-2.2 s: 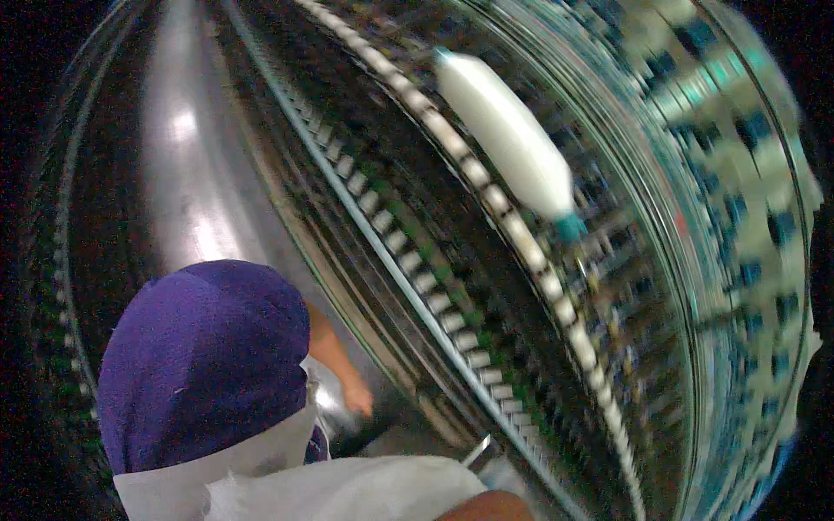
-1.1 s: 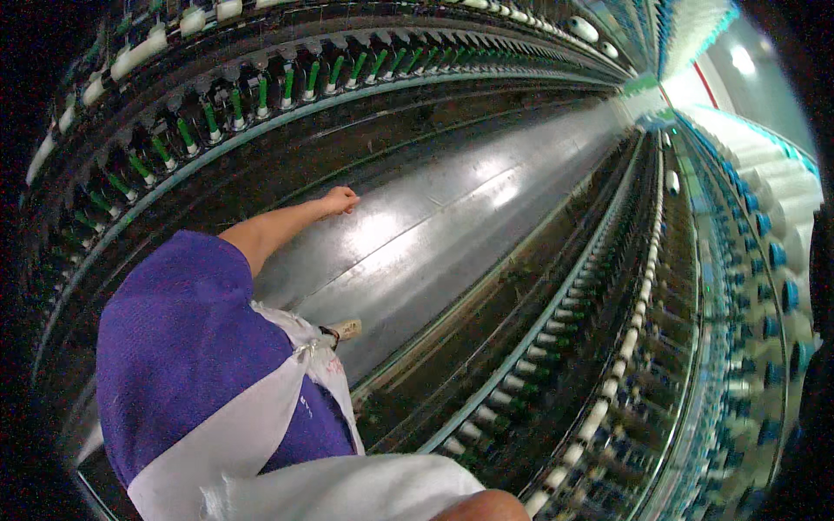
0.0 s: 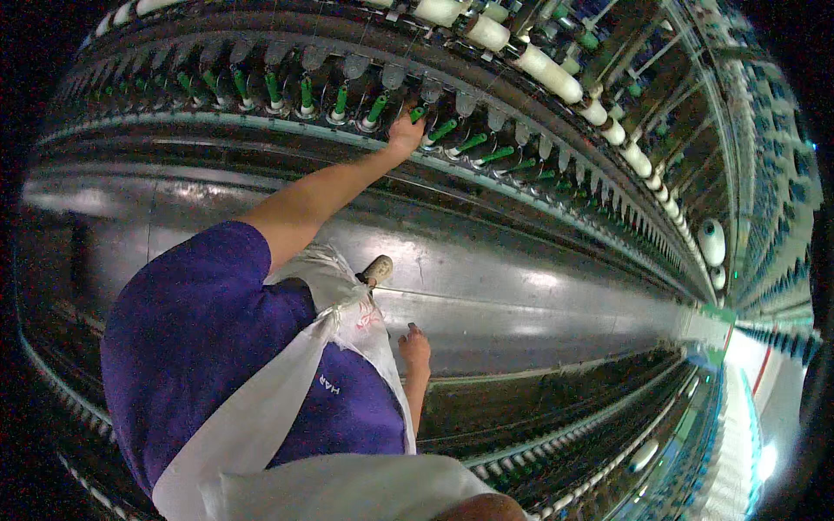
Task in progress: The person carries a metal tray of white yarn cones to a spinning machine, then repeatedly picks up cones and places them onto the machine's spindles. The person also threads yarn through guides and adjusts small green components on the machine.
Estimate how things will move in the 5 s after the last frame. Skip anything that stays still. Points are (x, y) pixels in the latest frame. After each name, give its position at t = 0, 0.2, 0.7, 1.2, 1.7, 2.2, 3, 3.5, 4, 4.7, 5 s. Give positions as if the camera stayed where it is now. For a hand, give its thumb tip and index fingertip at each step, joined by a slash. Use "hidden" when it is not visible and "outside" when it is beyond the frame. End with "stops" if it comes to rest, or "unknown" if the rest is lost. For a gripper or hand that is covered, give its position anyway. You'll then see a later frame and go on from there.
green bobbin with white yarn: (416, 115) (413, 107) (395, 167) (374, 191) (376, 197) (376, 209) (230, 164) (259, 154) (436, 95) (420, 124) (420, 124)
left hand: (423, 118)/(408, 101) (421, 104)/(411, 95) (384, 100)/(390, 113) (371, 130)/(384, 137) (389, 154)/(390, 155) (390, 178)/(392, 194) (230, 152)/(227, 150) (259, 152)/(259, 136) (439, 105)/(432, 94) (373, 214)/(366, 202) (351, 215)/(348, 207)
right hand: (402, 336)/(412, 322) (425, 310)/(430, 294) (429, 231)/(428, 229) (388, 207)/(389, 200) (403, 195)/(398, 200) (433, 174)/(430, 176) (403, 154)/(414, 127) (418, 148)/(420, 151) (480, 99)/(471, 96) (417, 137)/(413, 142) outside

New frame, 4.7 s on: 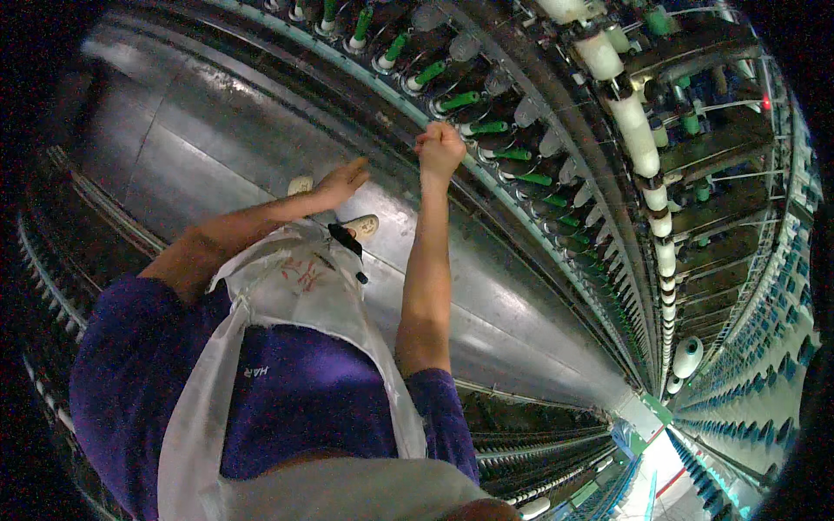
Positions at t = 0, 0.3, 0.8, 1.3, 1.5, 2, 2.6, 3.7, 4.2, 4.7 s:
left hand: (368, 174)/(368, 158) (347, 165)/(348, 154) (270, 175)/(269, 175) (203, 243)/(202, 243) (172, 222)/(173, 220) (107, 194)/(110, 192) (82, 202)/(84, 205) unknown
right hand: (447, 114)/(440, 118) (652, 26)/(659, 30) (635, 47)/(646, 43) (372, 185)/(380, 171) (313, 166)/(319, 157) (227, 85)/(236, 80) (70, 101)/(69, 102) unknown

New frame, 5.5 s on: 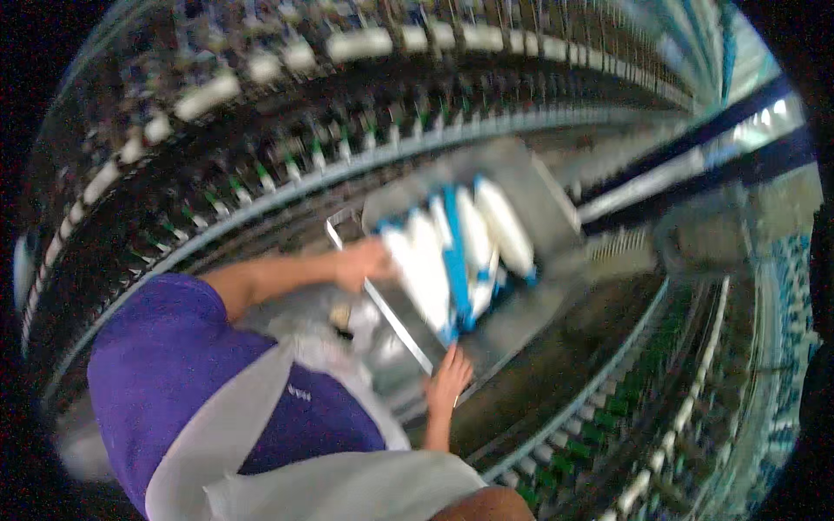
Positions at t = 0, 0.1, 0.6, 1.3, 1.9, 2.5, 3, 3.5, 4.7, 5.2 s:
metal cart: (463, 260) (469, 259) (491, 241) (433, 173) (433, 173) (433, 173) (505, 198) (512, 204) (562, 191) (589, 170)
blue tube partly wound with white yarn: (452, 264) (452, 264) (452, 264) (452, 264) (452, 264) (452, 264) (452, 264) (452, 264) (452, 264) (578, 159)
full white yarn cone on blue tube: (417, 280) (417, 280) (433, 259) (533, 154) (231, 23) (157, 77) (181, 62) (181, 62) hidden hidden
full white yarn cone on blue tube: (431, 257) (431, 257) (431, 257) hidden hidden hidden (454, 249) (438, 260) (470, 230) (470, 230)
left hand: (366, 284)/(401, 270) (380, 268)/(421, 258) (386, 261)/(430, 250) (520, 173)/(533, 176) (264, 40)/(178, 67) (190, 100)/(140, 114) (427, 260)/(444, 240) (416, 257)/(434, 246) (475, 213)/(483, 209) (523, 186)/(536, 182)
right hand: (430, 373)/(457, 343) (439, 358)/(472, 331) (454, 305)/(453, 296) (534, 279)/(498, 261) (358, 54)/(365, 10) (232, 22)/(204, 2) (474, 269)/(489, 264) (458, 291)/(482, 280) (604, 225)/(607, 229) (534, 224)/(543, 227)

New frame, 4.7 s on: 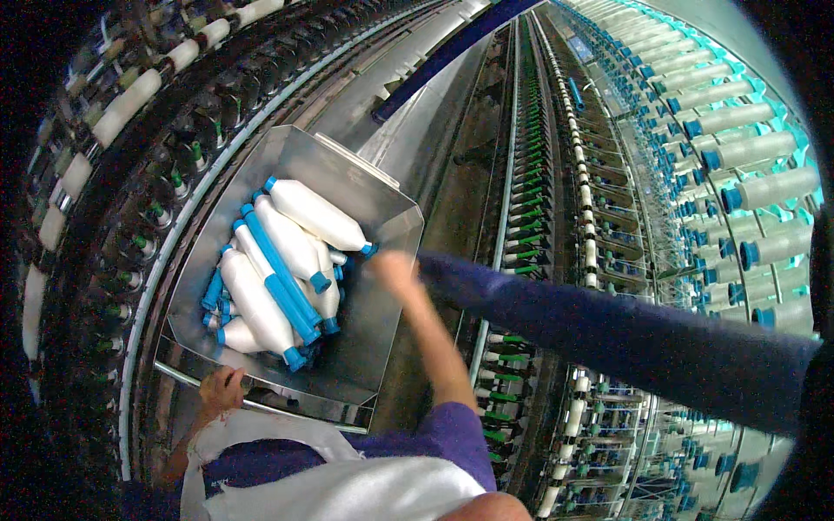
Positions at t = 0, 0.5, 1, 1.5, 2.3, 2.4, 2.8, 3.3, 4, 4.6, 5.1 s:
metal cart: (297, 276) (316, 224) (340, 197) (358, 166) (401, 157) (401, 157) (401, 157) (401, 157) (396, 103) (432, 62) (459, 58)
blue tube partly wound with white yarn: (274, 283) (281, 250) (388, 126) stops
full white yarn cone on blue tube: (257, 302) (257, 302) (257, 302) (313, 199) (319, 61) (263, 53) hidden hidden hidden hidden hidden
left hand: (235, 388)/(237, 373) (247, 341)/(255, 328) (266, 265)/(279, 243) (291, 216)/(303, 196) (337, 110)/(290, 76) (305, 108)/(222, 85) unknown
right hand: (376, 270)/(382, 271) (300, 303)/(313, 288) (356, 224)/(367, 212) (355, 200)/(348, 203) (358, 209)/(340, 182) (330, 186)/(323, 147) (173, 21)/outside (231, 68)/(227, 24) (393, 194)/(404, 167) (418, 129)/(431, 110) (441, 104)/(452, 92)

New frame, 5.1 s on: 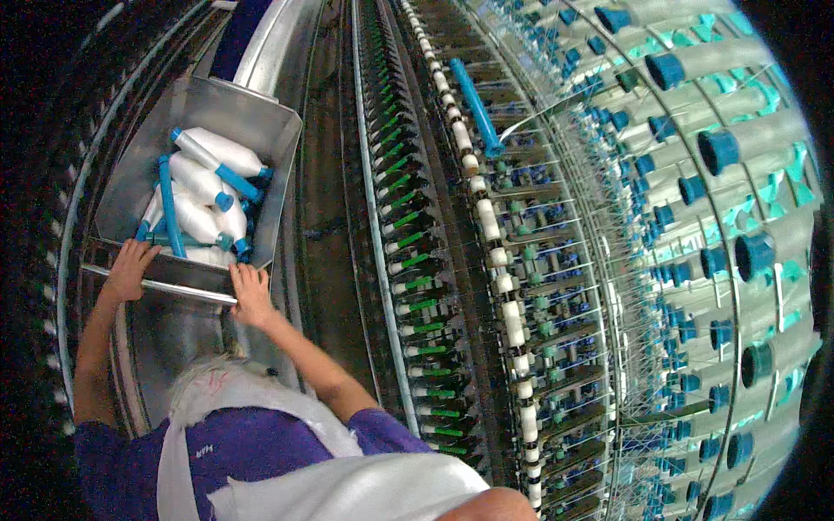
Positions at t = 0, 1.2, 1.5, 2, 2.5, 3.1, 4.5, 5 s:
metal cart: (198, 193) (259, 95) (250, 94) (273, 80) stops
empty blue tube: (476, 107) (353, 107) (278, 89) stops
white roving strand: (534, 117) (534, 117) (534, 117) (561, 119) (562, 133) (519, 156) (460, 170) (501, 164)
thinly wound roving bobbin with blue base: hidden outside outside outside (613, 8) outside hidden hidden
left hand: (136, 284)/(151, 244) (235, 160)/(250, 128) (238, 155)/(252, 123) (467, 62)/(481, 57) (621, 28)/outside (609, 24)/outside (449, 171)/(454, 174) (501, 152)/(499, 159)
right hand: (234, 303)/(235, 264) (380, 101)/(389, 89) (417, 75)/(419, 64) (570, 121)/(565, 120) (561, 138)/(556, 135) (513, 165)/(510, 162) (450, 172)/(445, 169) (527, 184)/(529, 180)

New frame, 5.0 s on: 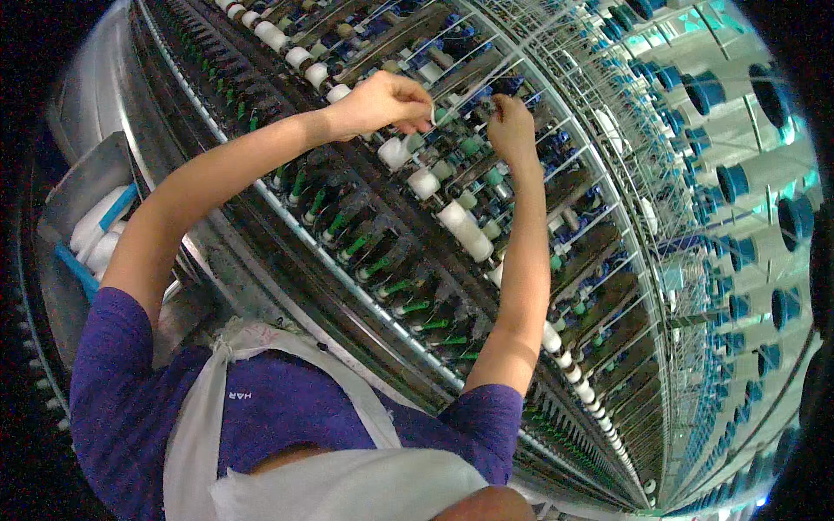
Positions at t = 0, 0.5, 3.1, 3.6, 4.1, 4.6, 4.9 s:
white roving strand: (435, 115) (502, 94) hidden (601, 116) (520, 108) (451, 123) (460, 112)
left hand: (428, 109)/(430, 115) (500, 78)/(502, 74) (567, 120)/(575, 116) (583, 120)/(581, 114) (512, 106)/(514, 99) (452, 109)/(455, 119) (468, 91)/(468, 103)

